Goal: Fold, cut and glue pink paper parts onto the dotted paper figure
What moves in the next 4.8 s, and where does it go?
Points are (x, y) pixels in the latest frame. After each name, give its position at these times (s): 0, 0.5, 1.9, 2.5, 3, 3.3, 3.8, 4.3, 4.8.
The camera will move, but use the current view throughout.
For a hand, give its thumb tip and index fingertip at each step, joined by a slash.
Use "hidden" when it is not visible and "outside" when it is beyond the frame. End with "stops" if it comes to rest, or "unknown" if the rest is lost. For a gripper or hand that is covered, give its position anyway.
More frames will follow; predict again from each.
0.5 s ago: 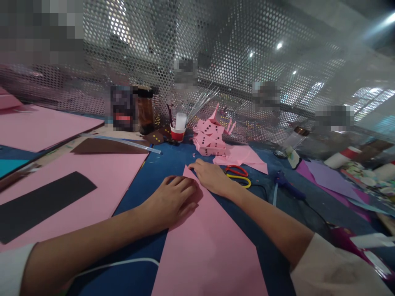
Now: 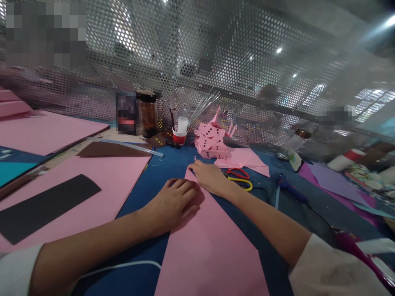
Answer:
left hand: (197, 206)/(201, 194) (198, 206)/(200, 194) (197, 207)/(200, 195) (198, 206)/(201, 194) (197, 206)/(201, 195) (198, 206)/(200, 196) (197, 206)/(198, 196) (197, 205)/(202, 195) (188, 226)/(198, 213)
right hand: (195, 170)/(189, 169) (195, 172)/(189, 169) (196, 173)/(189, 170) (195, 171)/(188, 167) (199, 173)/(192, 174) (203, 176)/(195, 178) (207, 184)/(199, 186) (235, 214)/(228, 214) (235, 230)/(233, 218)

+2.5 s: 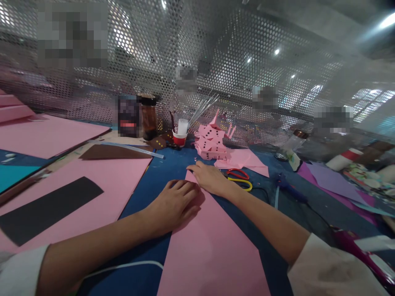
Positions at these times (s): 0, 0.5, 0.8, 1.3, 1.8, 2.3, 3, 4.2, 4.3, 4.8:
pointed folded pink paper sheet: (210, 244) (210, 243) (210, 244) (210, 245) (210, 250) (210, 246) (214, 247) (212, 230) stops
left hand: (199, 207)/(202, 194) (198, 206)/(202, 196) (199, 206)/(201, 196) (198, 206)/(199, 197) (198, 206)/(202, 196) (189, 226)/(199, 213) (181, 289)/(202, 242) (179, 265)/(200, 252) (176, 258)/(200, 253) (173, 259)/(194, 248)
right hand: (195, 172)/(188, 168) (200, 174)/(193, 176) (203, 177)/(196, 179) (208, 185)/(200, 187) (236, 214)/(228, 214) (235, 229)/(234, 218) (240, 246)/(235, 228) (251, 269)/(245, 263) (253, 287)/(243, 257) (267, 251)/(251, 245)

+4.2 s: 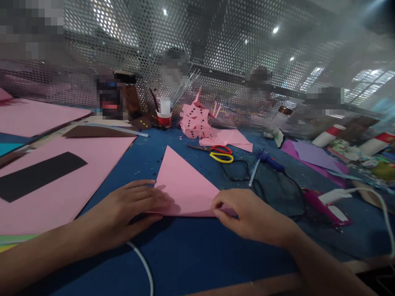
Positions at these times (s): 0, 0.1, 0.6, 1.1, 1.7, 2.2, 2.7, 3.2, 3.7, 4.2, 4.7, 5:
pointed folded pink paper sheet: (186, 189) (186, 190) (187, 191) (185, 201) (185, 199) (186, 197) (185, 197) (183, 197) (182, 190) (181, 180) (186, 179) (184, 179)
left hand: (156, 216)/(174, 205) (153, 211)/(174, 205) (150, 211)/(169, 203) (141, 204)/(164, 199) (143, 205)/(163, 200) (140, 200)/(159, 190) (141, 204)/(162, 200) (139, 209)/(161, 201) (139, 204)/(159, 199) (157, 194)/(159, 190) (161, 193)/(147, 197) (157, 189)/(152, 180)
right hand: (217, 215)/(213, 211) (218, 227)/(212, 208) (236, 205)/(221, 200) (231, 203)/(224, 202) (234, 203)/(224, 202) (232, 202)/(224, 203) (232, 202)/(223, 203) (233, 201)/(223, 202) (229, 200)/(224, 201) (223, 195)/(224, 196) (222, 194)/(226, 197) (222, 193)/(228, 197)

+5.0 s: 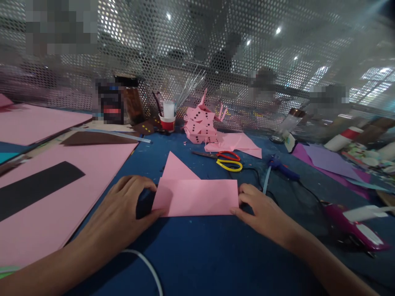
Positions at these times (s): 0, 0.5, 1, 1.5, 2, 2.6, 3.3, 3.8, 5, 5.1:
left hand: (160, 203)/(155, 193) (155, 217)/(179, 215) (168, 235)/(180, 215) (171, 243)/(179, 217) (172, 243)/(182, 218) (172, 241)/(181, 218) (173, 242)/(181, 217) (173, 243)/(182, 217) (171, 239)/(186, 220) (171, 240)/(186, 220)

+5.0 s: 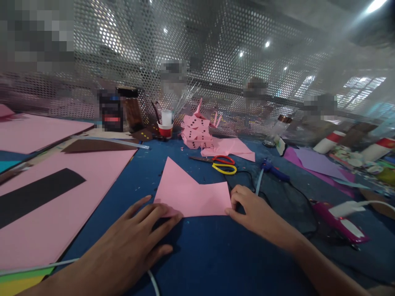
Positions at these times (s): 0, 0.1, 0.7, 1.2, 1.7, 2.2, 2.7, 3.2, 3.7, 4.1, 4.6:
left hand: (169, 240)/(184, 220) (170, 241)/(184, 221) (173, 251)/(186, 218) (172, 252)/(189, 220) (172, 247)/(187, 219) (173, 250)/(187, 220) (172, 252)/(187, 221) (172, 251)/(186, 221) (172, 237)/(186, 218) (173, 240)/(188, 218) (173, 241)/(186, 219)
right hand: (228, 208)/(235, 213) (228, 208)/(236, 213) (229, 207)/(236, 212) (233, 199)/(233, 195) (192, 237)/(187, 220) (200, 231)/(196, 222) (216, 228)/(208, 220) (236, 226)/(228, 219) (202, 214)/(200, 215) (207, 214)/(201, 210) (227, 213)/(218, 209)

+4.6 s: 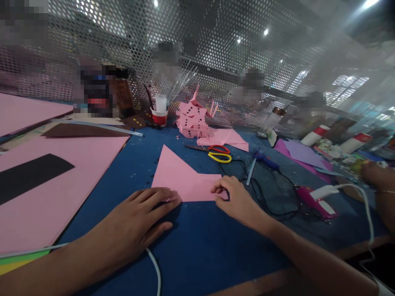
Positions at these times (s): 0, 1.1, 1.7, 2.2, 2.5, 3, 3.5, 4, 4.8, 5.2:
left hand: (171, 222)/(183, 203) (190, 193)/(183, 193) (178, 196)/(182, 190) (167, 198)/(176, 191) (162, 198)/(173, 191) (155, 199)/(169, 191) (148, 200)/(171, 179) (142, 198)/(167, 173) (165, 211)/(186, 205) (165, 210)/(188, 202)
right hand: (221, 198)/(213, 193) (224, 197)/(215, 199) (224, 197)/(215, 198) (224, 197)/(215, 199) (224, 197)/(215, 200) (224, 197)/(215, 199) (224, 196)/(215, 199) (224, 197)/(215, 199) (191, 198)/(190, 197) (205, 199)/(198, 198)

